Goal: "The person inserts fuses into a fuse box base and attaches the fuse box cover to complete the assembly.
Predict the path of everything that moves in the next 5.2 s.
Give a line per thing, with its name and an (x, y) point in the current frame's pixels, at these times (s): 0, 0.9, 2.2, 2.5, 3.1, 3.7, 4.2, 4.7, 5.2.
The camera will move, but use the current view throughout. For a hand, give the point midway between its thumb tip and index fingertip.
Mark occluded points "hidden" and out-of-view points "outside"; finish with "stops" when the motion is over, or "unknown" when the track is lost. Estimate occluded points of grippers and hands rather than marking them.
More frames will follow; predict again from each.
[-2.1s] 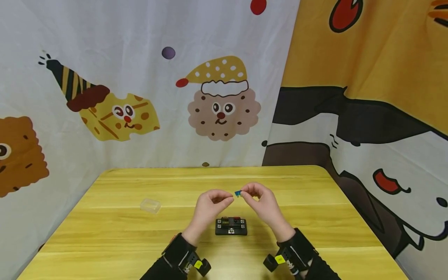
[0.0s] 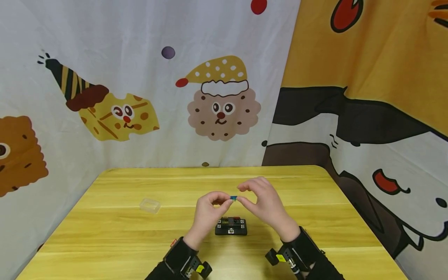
small blue blade fuse: (234, 198) (235, 201) (236, 205) (237, 206) (237, 211) (238, 213) (237, 216) (236, 219) (235, 221)
left hand: (234, 202) (234, 206) (235, 208) (235, 209) (233, 214) (229, 219) (225, 227) (222, 231) (222, 230)
right hand: (240, 195) (236, 204) (240, 206) (241, 207) (241, 213) (242, 215) (240, 217) (239, 220) (238, 222)

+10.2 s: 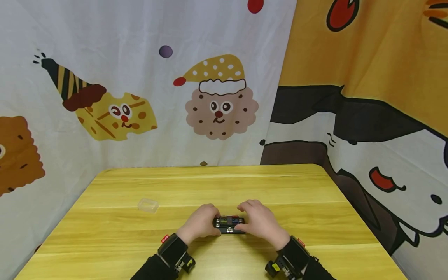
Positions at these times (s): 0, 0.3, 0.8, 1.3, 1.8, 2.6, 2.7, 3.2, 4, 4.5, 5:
left hand: (221, 229) (222, 229) (222, 229) (222, 229) (220, 228) (199, 216) (195, 214) (176, 207) (158, 207) (152, 206) (152, 208)
right hand: (239, 221) (241, 224) (242, 228) stops

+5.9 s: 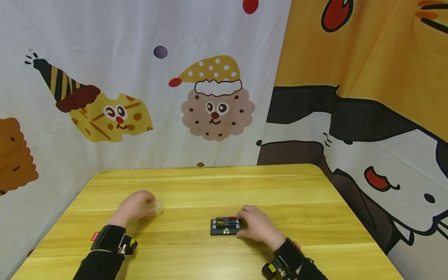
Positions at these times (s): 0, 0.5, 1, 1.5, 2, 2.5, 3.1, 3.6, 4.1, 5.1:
clear plastic fuse box cover: (154, 205) (170, 203) (187, 204) (197, 205) (208, 207) (213, 209) (216, 210) (220, 206) (224, 206) (226, 210)
left hand: (157, 209) (173, 208) (191, 208) (201, 209) (211, 212) (217, 212) (222, 214) (219, 207) (220, 207) (222, 212)
right hand: (238, 229) (238, 229) (239, 229) (237, 213) (226, 210) (222, 211) (223, 213) (229, 208) (233, 206) (234, 211)

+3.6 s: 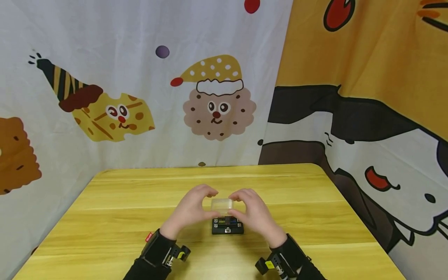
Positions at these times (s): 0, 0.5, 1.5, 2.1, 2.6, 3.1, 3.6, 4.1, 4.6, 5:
clear plastic fuse box cover: (222, 205) (225, 205) (227, 209) (227, 214) (228, 216) stops
left hand: (221, 206) (221, 206) (223, 211) (223, 216) (223, 219) stops
right hand: (231, 207) (234, 206) (236, 210) (236, 216) (237, 219) stops

